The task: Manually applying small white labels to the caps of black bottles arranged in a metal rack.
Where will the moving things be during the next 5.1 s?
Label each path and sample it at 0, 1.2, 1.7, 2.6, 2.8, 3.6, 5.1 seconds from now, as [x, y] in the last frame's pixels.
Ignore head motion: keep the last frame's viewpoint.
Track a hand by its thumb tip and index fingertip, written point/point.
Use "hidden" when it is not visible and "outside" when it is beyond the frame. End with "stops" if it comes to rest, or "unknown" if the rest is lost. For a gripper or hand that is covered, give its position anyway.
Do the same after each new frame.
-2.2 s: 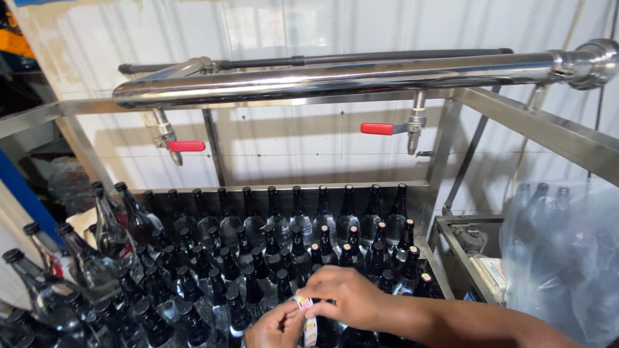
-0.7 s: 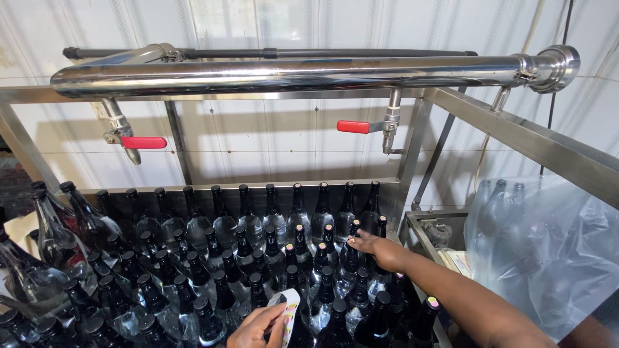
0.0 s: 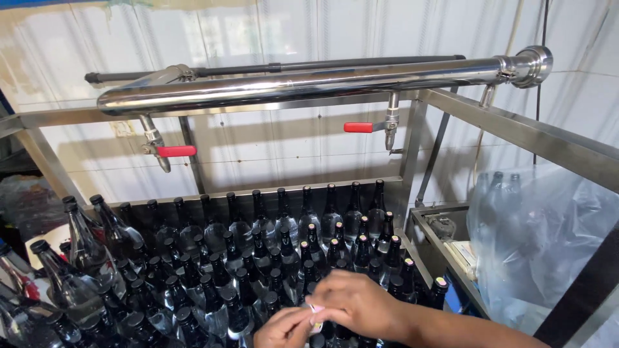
white backing strip of round labels: [315, 317] [338, 295] [324, 298] [324, 305] [332, 310] [301, 293] [302, 289]
left hand: [316, 320]/[318, 307] [339, 302]/[341, 289] [325, 303]/[326, 293] [314, 289]/[318, 291] [322, 294]/[320, 285] [303, 297]/[297, 284] [305, 295]/[311, 285]
right hand: [314, 319]/[305, 301] [392, 267]/[369, 255] [399, 269]/[367, 257] [337, 296]/[330, 268] [326, 292]/[320, 279] [356, 269]/[334, 257] [308, 280]/[302, 285]

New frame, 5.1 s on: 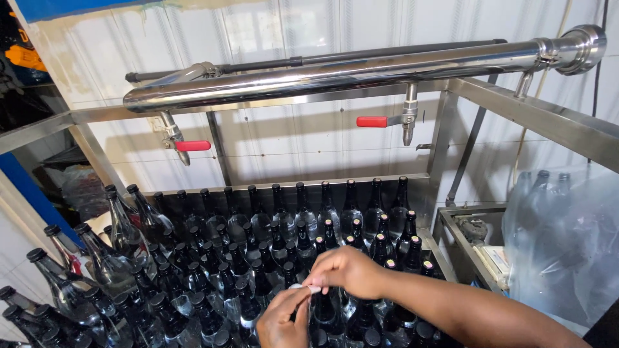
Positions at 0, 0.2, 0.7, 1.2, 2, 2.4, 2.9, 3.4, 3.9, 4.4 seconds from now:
white backing strip of round labels: [306, 290] [296, 283] [285, 291] [284, 287] [285, 299] [305, 327] [295, 300] [268, 308] [293, 316] [287, 320]
left hand: [310, 296]/[316, 286] [296, 297]/[300, 288] [297, 297]/[301, 292] [289, 296]/[284, 287] [284, 295]/[285, 287] [307, 308]/[308, 302] [294, 318]/[293, 297] [272, 315]/[272, 305] [294, 336]/[295, 311] [291, 339]/[306, 332]
right hand: [311, 281]/[305, 285] [312, 250]/[306, 254] [297, 286]/[293, 287] [337, 261]/[319, 259] [341, 265]/[331, 251] [298, 315]/[293, 294] [319, 284]/[312, 291] [355, 309]/[321, 280] [304, 320]/[304, 297] [302, 327]/[299, 331]

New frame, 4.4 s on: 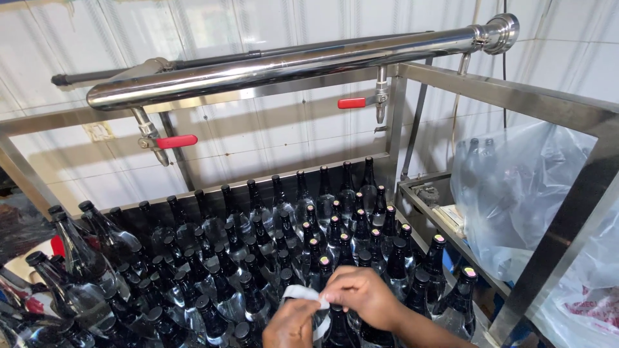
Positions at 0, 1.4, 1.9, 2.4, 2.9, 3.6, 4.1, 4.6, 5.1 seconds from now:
white backing strip of round labels: [306, 295] [327, 307] [333, 301] [342, 292] [376, 302] [339, 282] [340, 282] [364, 276] [379, 276]
left hand: [310, 312]/[324, 302] [356, 317]/[362, 310] [339, 301]/[336, 294] [356, 306]/[350, 293] [370, 304]/[373, 297] [350, 293]/[351, 287] [347, 292]/[347, 285] [367, 289]/[362, 284] [382, 286]/[386, 282]
right hand: [324, 295]/[321, 301] [368, 303]/[354, 298] [380, 302]/[370, 287] [392, 310]/[376, 286] [380, 290]/[371, 286] [366, 248]/[361, 244] [393, 272]/[357, 259] [376, 287]/[370, 266] [397, 251]/[388, 257]

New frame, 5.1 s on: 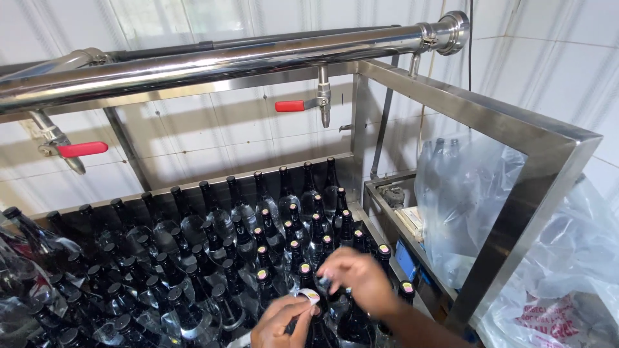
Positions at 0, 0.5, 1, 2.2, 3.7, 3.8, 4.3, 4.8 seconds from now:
white backing strip of round labels: [308, 297] [303, 310] [288, 304] [317, 305] [305, 294] [305, 293] [289, 331] outside
left hand: [311, 308]/[314, 304] [313, 313]/[319, 315] [310, 311]/[312, 308] [322, 309]/[322, 304] [309, 308]/[308, 307] [307, 310]/[305, 303] unknown
right hand: [327, 271]/[319, 276] [317, 302]/[309, 307] [377, 273]/[339, 246] [326, 308]/[322, 300] [354, 292]/[352, 285] [351, 289]/[349, 289] [350, 290]/[340, 280] outside

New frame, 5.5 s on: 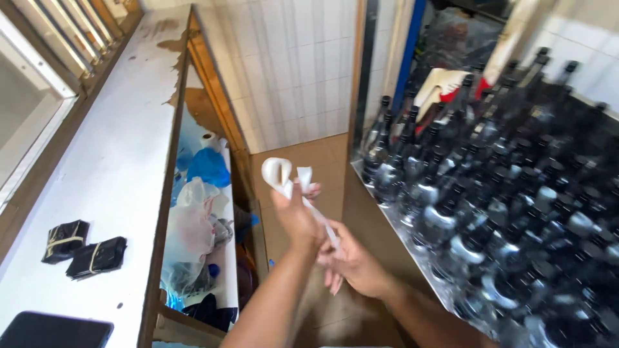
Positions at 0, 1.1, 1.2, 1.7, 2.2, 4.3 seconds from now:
white backing strip of round labels: [298, 191] [244, 207] [247, 203] [242, 190] [312, 263] hidden
left hand: [301, 183]/[293, 180] [222, 202]/[235, 198] [230, 201]/[238, 196] [237, 184]/[238, 192] [226, 223]/[237, 226] [176, 102]/[156, 93]
right hand: [323, 248]/[324, 222] [244, 199]/[239, 198] [240, 201]/[237, 194] [243, 188]/[233, 188] [303, 244]/[302, 256] [261, 156]/[252, 157]

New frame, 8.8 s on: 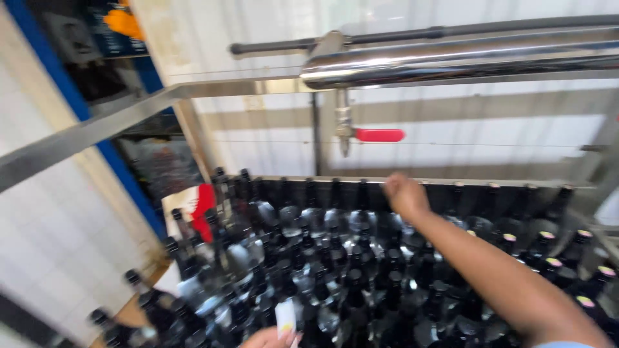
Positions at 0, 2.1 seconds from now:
right hand: [388, 185]/[387, 187] [402, 190]/[389, 174]

